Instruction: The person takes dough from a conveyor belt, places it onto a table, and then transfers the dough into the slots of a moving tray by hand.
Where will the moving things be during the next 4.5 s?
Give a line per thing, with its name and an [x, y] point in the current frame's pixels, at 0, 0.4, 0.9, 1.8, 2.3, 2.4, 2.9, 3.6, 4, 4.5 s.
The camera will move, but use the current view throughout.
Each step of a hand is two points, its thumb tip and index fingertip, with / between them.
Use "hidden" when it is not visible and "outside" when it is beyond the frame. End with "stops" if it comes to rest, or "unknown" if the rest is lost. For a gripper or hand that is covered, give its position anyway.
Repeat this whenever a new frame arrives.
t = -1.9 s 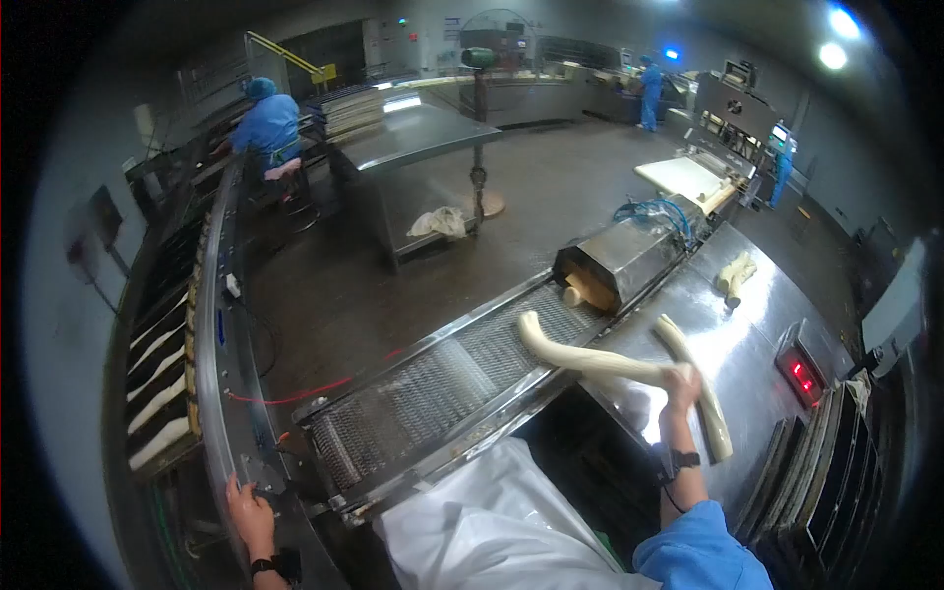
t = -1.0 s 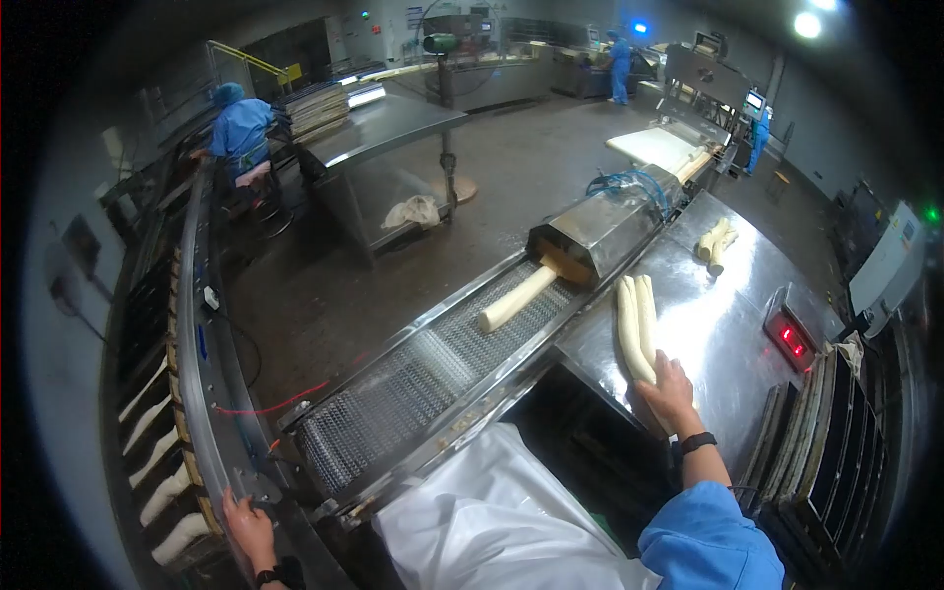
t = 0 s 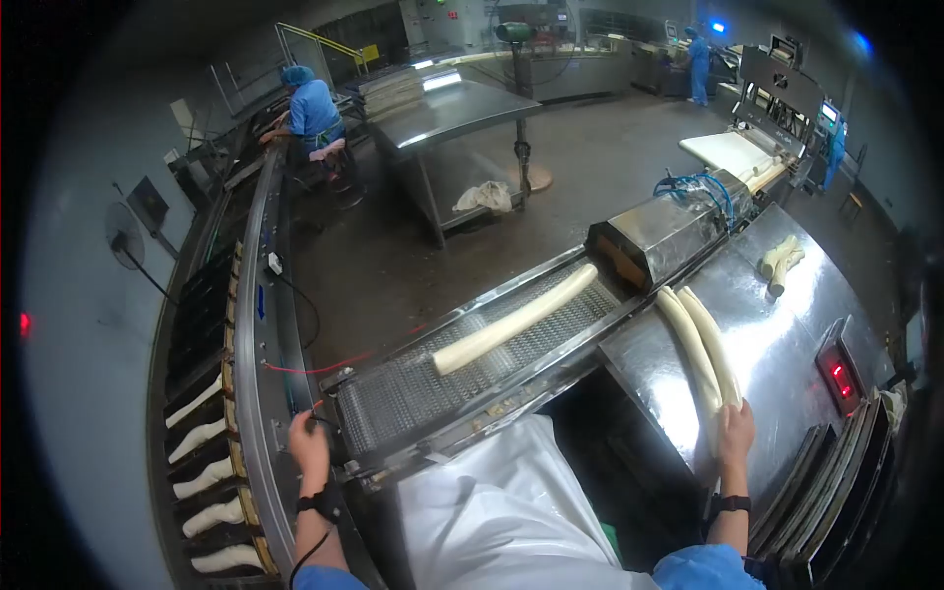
long pale dough log: [693, 354] [681, 360] [679, 354] [627, 373] [180, 445] [174, 469] [236, 515] outside stops
long pale dough log: [714, 345] [711, 348] [698, 345] [595, 400] [205, 443] [186, 464] [215, 487] hidden hidden hidden
long pale dough log: [516, 320] [508, 328] [461, 392] [199, 488] [219, 512] [226, 517] outside stops
long pale dough log: hidden hidden [585, 276] [585, 276] [585, 276] [585, 276] [440, 372] [199, 492] [195, 518] [207, 541]
long pale dough log: hidden hidden hidden hidden hidden hidden hidden hidden [558, 311] [384, 365]
left hand: [318, 427]/[309, 415] [454, 367]/[441, 352] [434, 430]/[421, 410] [202, 473]/[207, 472] [227, 491]/[220, 498] [231, 499]/[226, 505] [235, 513]/[223, 510] [260, 499]/[247, 491] [248, 512]/[237, 505] [250, 531]/[239, 528]
right hand: [727, 412]/[733, 407] [698, 435]/[718, 409] [688, 429]/[708, 398] [616, 402]/[622, 380] [179, 382]/[188, 346] [174, 406]/[172, 359] [428, 381]/[419, 365] [263, 418]/[236, 374] [535, 341]/[526, 326] [371, 340]/[375, 313]

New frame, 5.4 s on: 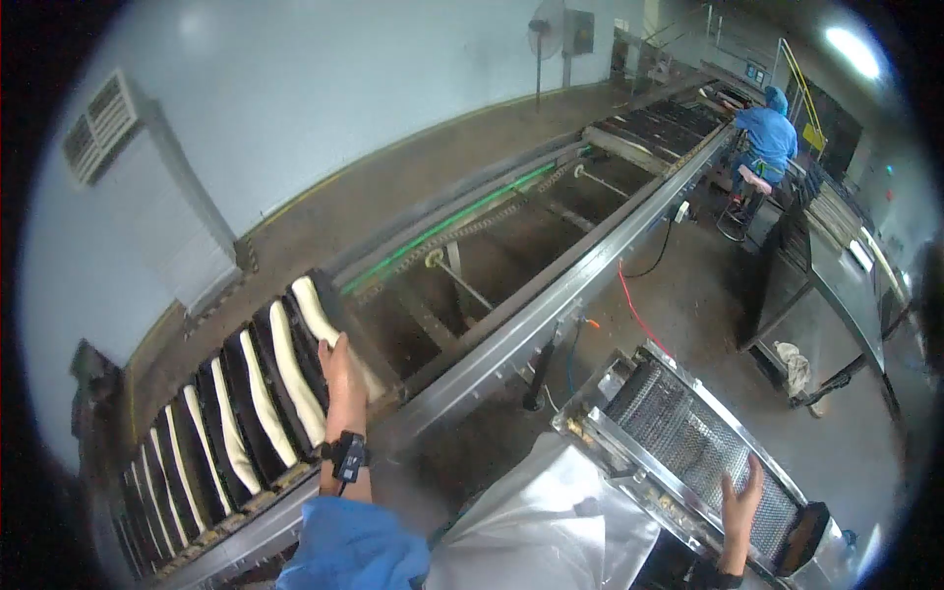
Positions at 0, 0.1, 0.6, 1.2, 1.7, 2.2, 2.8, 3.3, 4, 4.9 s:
long pale dough log: [325, 327] [323, 330] [305, 385] hidden hidden hidden hidden hidden hidden hidden
long pale dough log: hidden hidden [801, 519] [801, 519] [799, 512] [800, 564] outside outside outside outside
long pale dough log: hidden hidden hidden hidden hidden hidden [829, 570] [829, 570] [829, 570] [814, 500]
left hand: [343, 335]/[324, 337] [335, 344]/[321, 343] [548, 357]/[564, 337] [572, 328]/[582, 311] [578, 317]/[584, 302] [586, 316]/[592, 303] [589, 333]/[599, 315] [562, 340]/[568, 325] [557, 328]/[566, 318] [732, 448]/[748, 422]
right hand: [725, 480]/[753, 456] [740, 508]/[765, 494] [740, 578]/[757, 583] [755, 541]/[779, 539] [746, 484]/[758, 473] [767, 571]/[776, 562] outside outside outside outside

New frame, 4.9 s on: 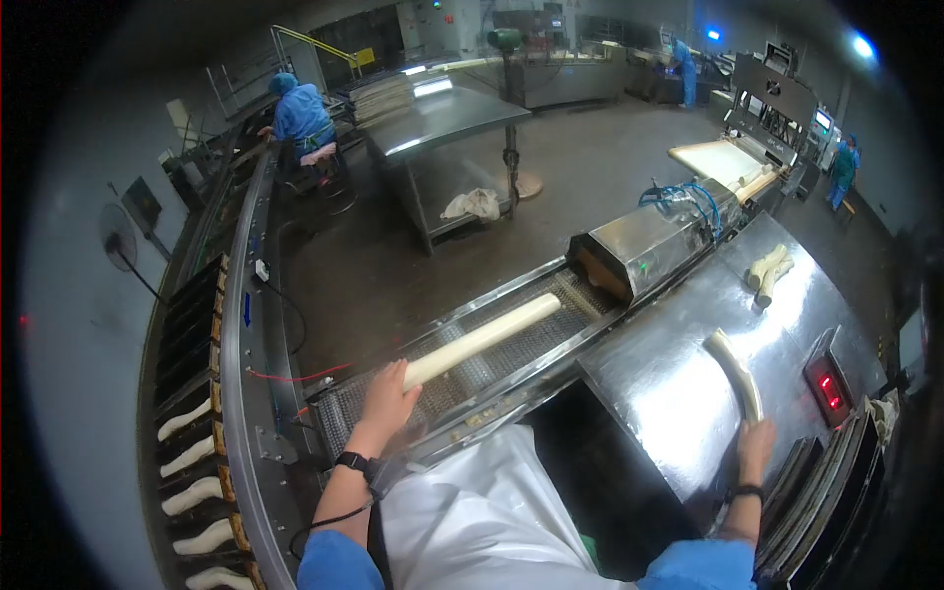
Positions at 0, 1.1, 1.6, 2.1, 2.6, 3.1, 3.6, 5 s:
long pale dough log: [742, 383] [669, 417] [570, 405] [116, 487] [163, 515] [160, 513] [166, 506] outside
long pale dough log: [475, 341] [140, 452] [164, 489] [173, 518] [186, 538] stops
long pale dough log: hidden [504, 321] [504, 321] [504, 321] [413, 370] [155, 406] [176, 468] [176, 468]
long pale dough log: hidden hidden hidden hidden hidden hidden [481, 335] [168, 568]
black slotted tray: hidden [160, 421] [160, 421] [160, 421] [160, 491] [159, 487] [163, 479] [156, 483]
left hand: [417, 389]/[403, 361] [189, 410]/[193, 395] [174, 464]/[180, 470] [186, 484]/[189, 500] [206, 499]/[199, 511] [206, 493]/[199, 504] [212, 492]/[201, 501] [213, 500]/[197, 505]
right hand: [748, 428]/[764, 422] [662, 413]/[659, 412] [569, 398]/[573, 381] [167, 481]/[156, 414] [388, 396]/[383, 378] [142, 356]/[140, 317] [481, 325]/[469, 299] [292, 338]/[284, 296]

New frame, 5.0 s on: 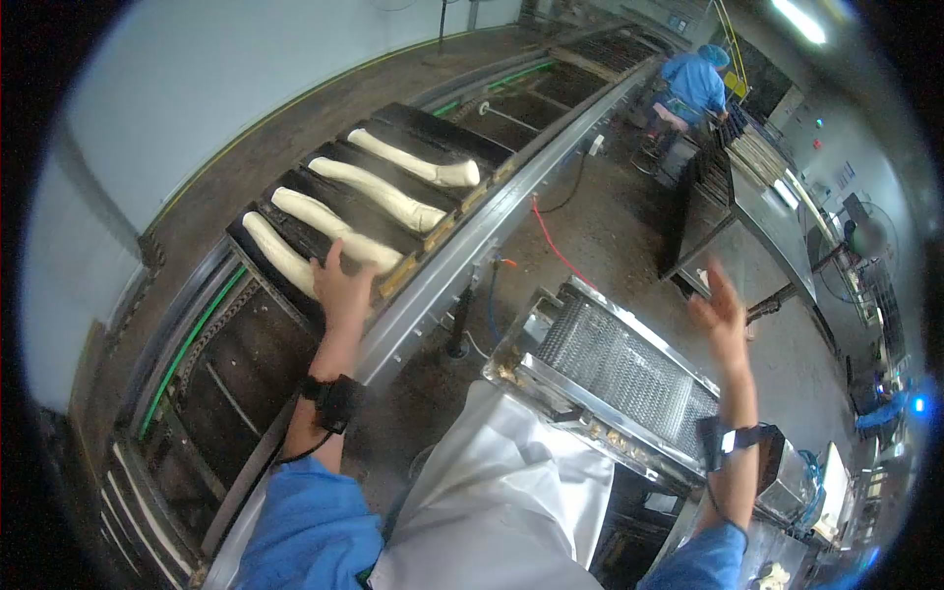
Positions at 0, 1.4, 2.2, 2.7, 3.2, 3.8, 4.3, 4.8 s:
long pale dough log: hidden [726, 452] [287, 265] [283, 300] hidden hidden hidden hidden
long pale dough log: hidden hidden hidden hidden [774, 459] [774, 459] [751, 446] [745, 442]
black slotted tray: [372, 199] [299, 287] [231, 385] [231, 385] hidden hidden hidden hidden
left hand: [374, 265]/[338, 240] [352, 262]/[308, 260] [321, 317]/[285, 288] [420, 281]/[404, 246] [476, 280]/[489, 261] [489, 274]/[495, 254] [488, 275]/[498, 255] [483, 269]/[492, 250]
right hand: [690, 300]/[712, 261] [714, 442]/[722, 431] [619, 427]/[617, 328] [703, 508]/[723, 503] [694, 546]/[710, 556] [716, 495]/[732, 502] [700, 444]/[726, 421] [676, 423]/[688, 409]

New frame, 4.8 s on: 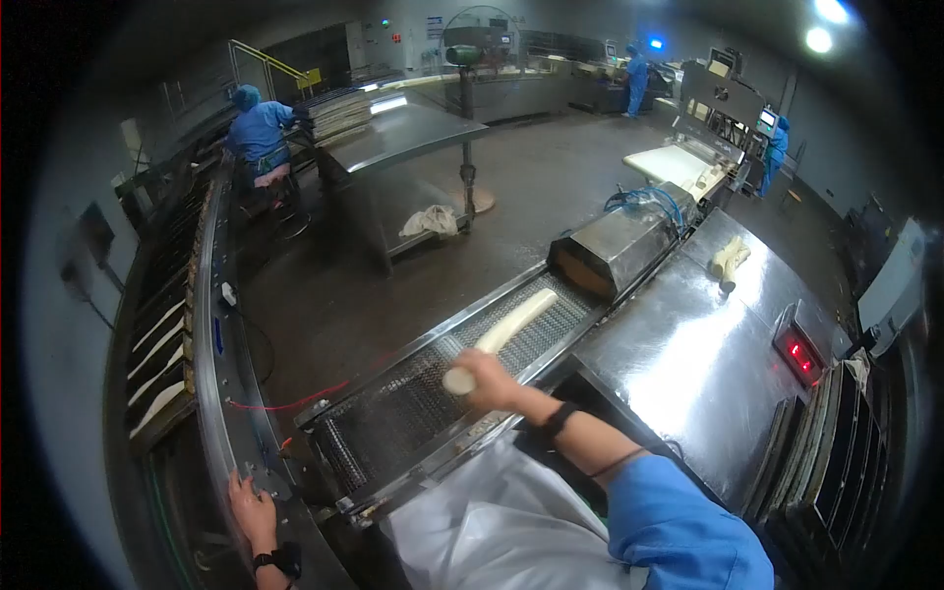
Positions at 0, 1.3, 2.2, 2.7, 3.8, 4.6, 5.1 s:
long pale dough log: [499, 336] [705, 362] [705, 362] [701, 347] [186, 340] outside outside
long pale dough log: hidden [538, 304] [591, 343] [689, 362] [193, 266] [190, 548] [190, 548]
long pale dough log: hidden hidden hidden hidden [370, 436] [509, 319] [371, 343]
right hand: [465, 388]/[453, 372] [589, 341]/[601, 320] [651, 359]/[654, 350] [696, 398]/[719, 371] [184, 243]/[191, 247] [484, 366]/[463, 342] [356, 334]/[354, 312]

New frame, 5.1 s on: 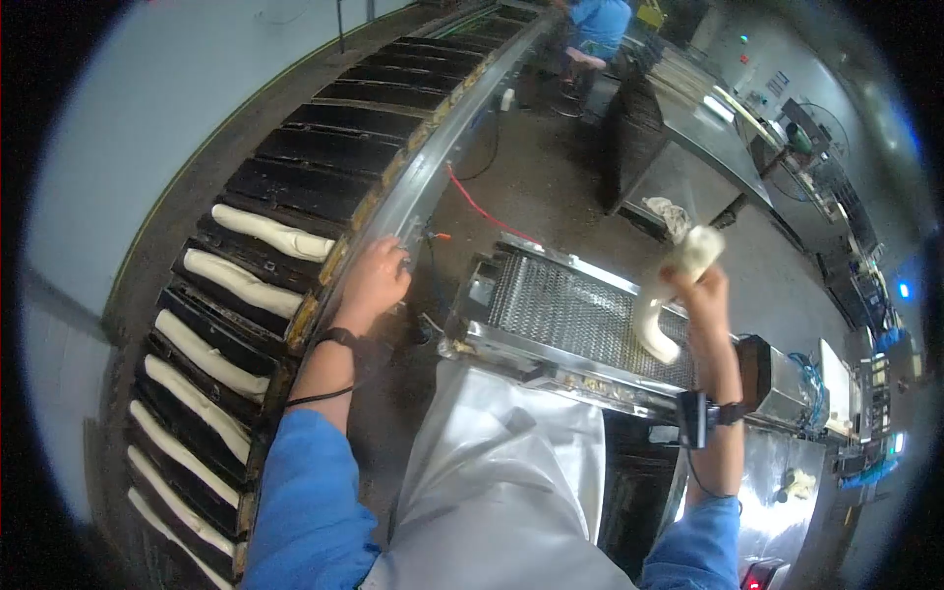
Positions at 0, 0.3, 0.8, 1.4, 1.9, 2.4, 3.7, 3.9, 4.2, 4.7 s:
long pale dough log: [667, 288] [397, 152] [301, 230] [305, 218] [304, 203] [304, 204] [296, 180] stops
long pale dough log: hidden hidden hidden hidden hidden [618, 263] [780, 409] [767, 412] stops
long pale dough log: hidden hidden hidden hidden hidden hidden [680, 273] [674, 274] [669, 273] [615, 194]
black slotted tray: [295, 192] [295, 192] [295, 192] [341, 162] [351, 149] [342, 159] [378, 164] [367, 156] [357, 154] [358, 140]
left hand: [401, 270]/[402, 255] [403, 280]/[404, 265] [369, 245]/[360, 221] [371, 220]/[336, 207] [371, 205]/[354, 198] [381, 209]/[362, 215] [376, 181]/[356, 191] [371, 178]/[352, 188] [365, 176]/[345, 185] [378, 174]/[361, 186]
right hand: [669, 273]/[674, 257] [591, 188]/[553, 126] [606, 300]/[611, 274] [668, 265]/[685, 258] [660, 250]/[668, 247] [632, 259]/[638, 244] [773, 304]/[792, 297] [664, 286]/[674, 267] [626, 273]/[632, 258] [620, 173]/[625, 167]

